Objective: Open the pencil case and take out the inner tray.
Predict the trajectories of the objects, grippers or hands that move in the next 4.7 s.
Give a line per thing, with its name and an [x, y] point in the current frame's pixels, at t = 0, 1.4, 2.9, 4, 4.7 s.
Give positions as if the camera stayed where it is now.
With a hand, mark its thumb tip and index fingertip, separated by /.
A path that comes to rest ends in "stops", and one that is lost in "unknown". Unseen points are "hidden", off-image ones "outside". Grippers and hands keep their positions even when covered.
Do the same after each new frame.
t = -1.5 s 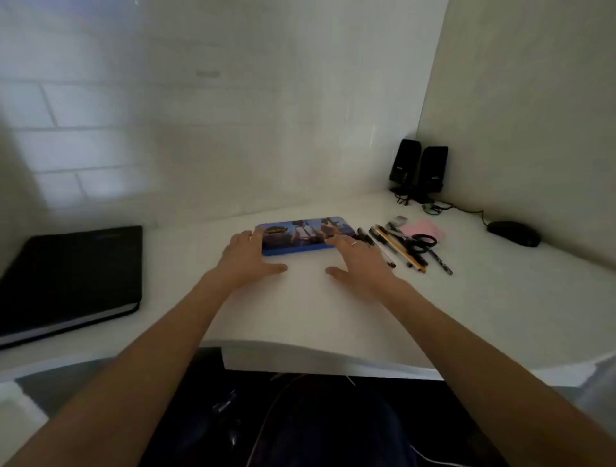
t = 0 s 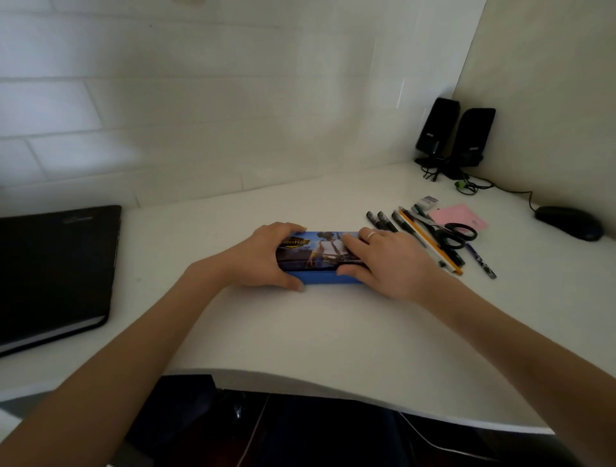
blue hinged pencil case: [327, 257] [330, 249] [325, 241] [325, 214] [321, 206]
blue inner tray: hidden [329, 260] [332, 225] [327, 262] [332, 260]
left hand: [305, 287]/[306, 228] [274, 221]/[276, 195] [270, 200]/[271, 190] [301, 217]/[288, 195] [291, 209]/[290, 210]
right hand: [337, 264]/[347, 241] [359, 229]/[353, 231] [343, 244]/[345, 237] [325, 279]/[321, 279] [325, 277]/[319, 273]

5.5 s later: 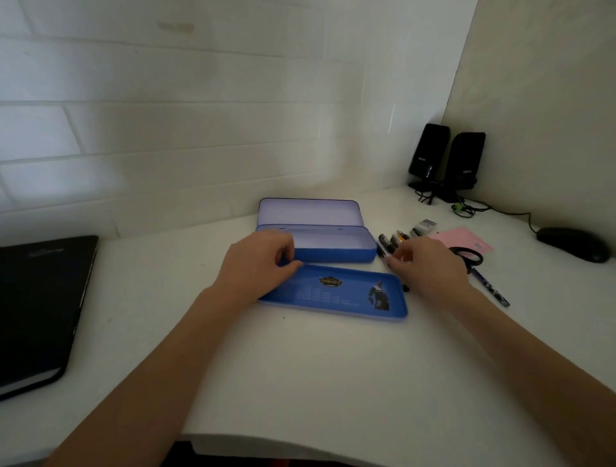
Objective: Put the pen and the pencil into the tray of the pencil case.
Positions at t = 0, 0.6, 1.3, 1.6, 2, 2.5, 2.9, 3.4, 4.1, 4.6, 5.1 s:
blue inner tray: [332, 292] [334, 294] [353, 300] [351, 299] [358, 293] [357, 292] [350, 290] [348, 291] [343, 292] stops
clear pen with black cap: [390, 263] [407, 259] [346, 277] [337, 278] [335, 273] [336, 272] [330, 270] stops
clear pen with black cap: [388, 245] [388, 245] [388, 245] [388, 245] [388, 245] [396, 258] [405, 262] [367, 261] [328, 275] stops
clear pen with black cap: [398, 240] [398, 240] [398, 240] [398, 240] [398, 240] [398, 240] [398, 240] [398, 240] [398, 240] [398, 240] [403, 260]
left hand: [299, 259]/[288, 259] [290, 265]/[291, 256] [317, 275]/[324, 272] [318, 283]/[319, 274] [313, 273]/[317, 270] [308, 272]/[315, 266] [299, 273]/[307, 268] [300, 271]/[306, 263] [306, 276]/[312, 271] [299, 270]/[308, 264] [298, 265]/[307, 260]
right hand: [386, 254]/[393, 259] [415, 252]/[411, 250] [356, 278]/[355, 276] [361, 272]/[354, 267] [404, 264]/[403, 252] [413, 257]/[408, 260] [418, 271]/[413, 266] [378, 264]/[372, 265] [360, 272]/[355, 271] [408, 251]/[408, 249] [417, 260]/[422, 265]

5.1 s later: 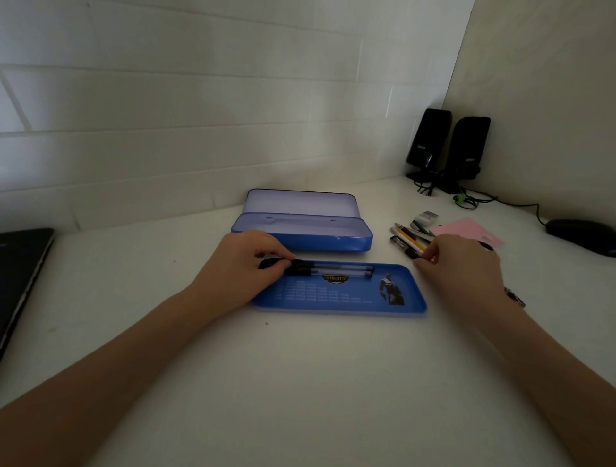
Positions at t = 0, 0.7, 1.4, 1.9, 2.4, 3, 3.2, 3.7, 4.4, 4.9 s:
blue inner tray: [337, 287] [336, 290] [336, 287] [335, 287] [332, 289] [333, 290] [340, 292] [351, 292] [352, 298] [353, 298]
clear pen with black cap: [317, 264] [340, 271] stops
clear pen with black cap: [315, 272] [334, 277] stops
clear pen with black cap: [414, 254] [330, 286] [314, 277] [315, 275] [320, 278] [328, 282] stops
clear pen with black grip: hidden [413, 236] [413, 236] [416, 244] [322, 270] [323, 280] [322, 284] [327, 292] stops
orange pencil: [409, 237] [409, 237] [409, 237] [409, 237] [409, 237] [409, 237] [409, 237] [409, 237] [409, 237] [430, 274]
left hand: [285, 262]/[295, 256] [310, 287]/[324, 267] [283, 270]/[291, 265] [284, 275]/[287, 266] [280, 273]/[279, 264] [272, 267]/[286, 265] [280, 268]/[293, 265] [296, 289]/[309, 255] [302, 290]/[314, 258] [307, 289]/[312, 262]
right hand: [420, 255]/[424, 261] [331, 288]/[327, 284] [439, 246]/[436, 252] [438, 250]/[439, 258] [356, 279]/[349, 273] [346, 286]/[346, 283] [345, 285]/[346, 282] [407, 253]/[404, 246] [417, 274]/[415, 262] [418, 274]/[421, 277]

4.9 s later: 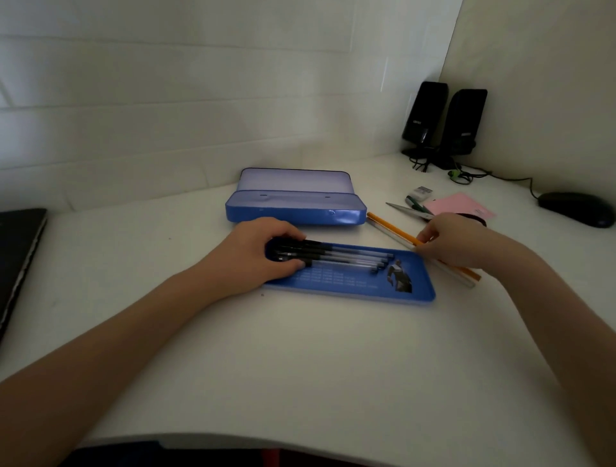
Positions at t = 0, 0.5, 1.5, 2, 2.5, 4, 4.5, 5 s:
blue inner tray: [346, 271] [345, 264] [342, 260] [341, 261] [341, 257] [334, 258] [339, 256] [340, 256]
orange pencil: [423, 246] [415, 239] [345, 260] [329, 260] stops
white pencil: [419, 250] [419, 250] [419, 250] [419, 250] [414, 230] [317, 264] [337, 266] [337, 266]
black marker pen: [451, 240] [451, 240] [451, 240] [451, 240] [451, 240] [451, 240] [444, 235] [437, 232]
left hand: [302, 262]/[306, 236] [302, 260]/[304, 234] [302, 264]/[311, 227] [303, 264]/[317, 243] [303, 262]/[316, 241] [296, 269]/[308, 234] [300, 260]/[313, 252] [316, 288]/[325, 265]
right hand: [411, 247]/[414, 250] [420, 243]/[420, 243] [364, 259]/[362, 257] [344, 259]/[349, 257] [430, 226]/[425, 237] [324, 260]/[341, 254] [426, 227]/[434, 230] [447, 237]/[443, 224]

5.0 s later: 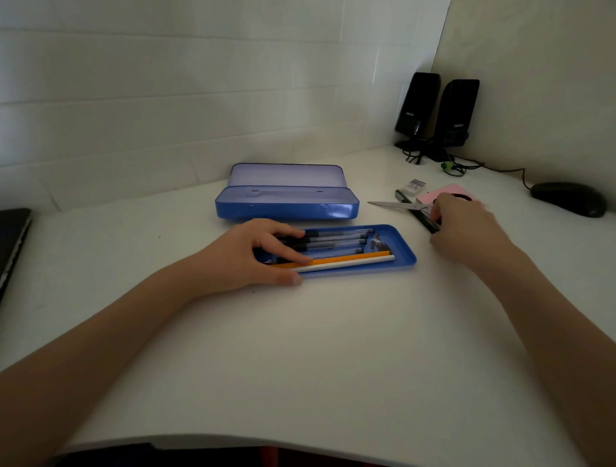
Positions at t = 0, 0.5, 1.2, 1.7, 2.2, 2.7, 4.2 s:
black marker pen: [430, 224] [416, 216] [337, 235] [318, 264] [326, 263] stops
purple patterned pencil: [480, 244] [480, 244] [480, 244] [480, 244] hidden hidden [322, 264]
black-handled scissors: [422, 206] [415, 202] [399, 207] stops
pink sticky notes: [449, 194] [449, 194] [449, 194] [449, 194] [449, 194] [454, 201] [476, 201]
left hand: [308, 284]/[317, 261] [297, 265]/[312, 245] [292, 262]/[303, 235] [293, 256]/[308, 239] [293, 266]/[311, 238] [292, 266]/[309, 239] [292, 259]/[299, 229]
right hand: [440, 230]/[436, 216] [428, 227]/[421, 212] [363, 236]/[357, 235] [338, 263]/[336, 258] [406, 205]/[404, 208] [454, 228]/[455, 223] [345, 262]/[326, 252]

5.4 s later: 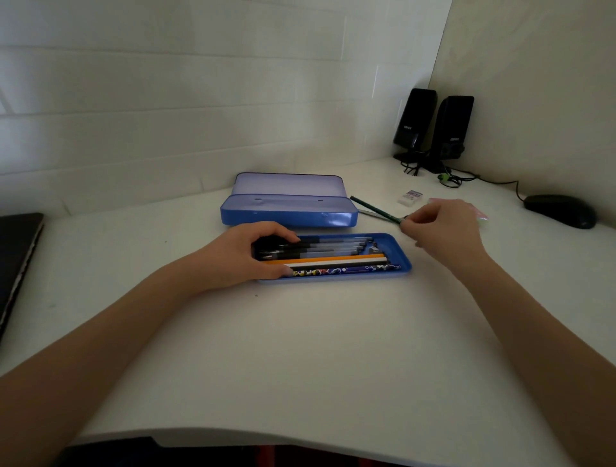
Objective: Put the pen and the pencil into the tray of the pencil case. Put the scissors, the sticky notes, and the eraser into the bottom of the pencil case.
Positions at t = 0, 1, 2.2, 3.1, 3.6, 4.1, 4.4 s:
blue inner tray: [330, 257] [330, 258] [328, 259] [328, 257] [307, 259] stops
green pencil: [395, 220] [318, 270] hidden hidden hidden hidden hidden
left hand: [293, 270]/[301, 237] [280, 273]/[300, 237] [287, 286]/[305, 237] [283, 290]/[302, 237] [260, 294]/[284, 225] [274, 287]/[288, 228] [273, 282]/[280, 225]
right hand: [404, 224]/[402, 227] [347, 272]/[338, 263] [338, 263]/[357, 276] [418, 211]/[408, 195] [432, 225]/[420, 216] [344, 211]/[337, 195] [341, 213]/[340, 210]

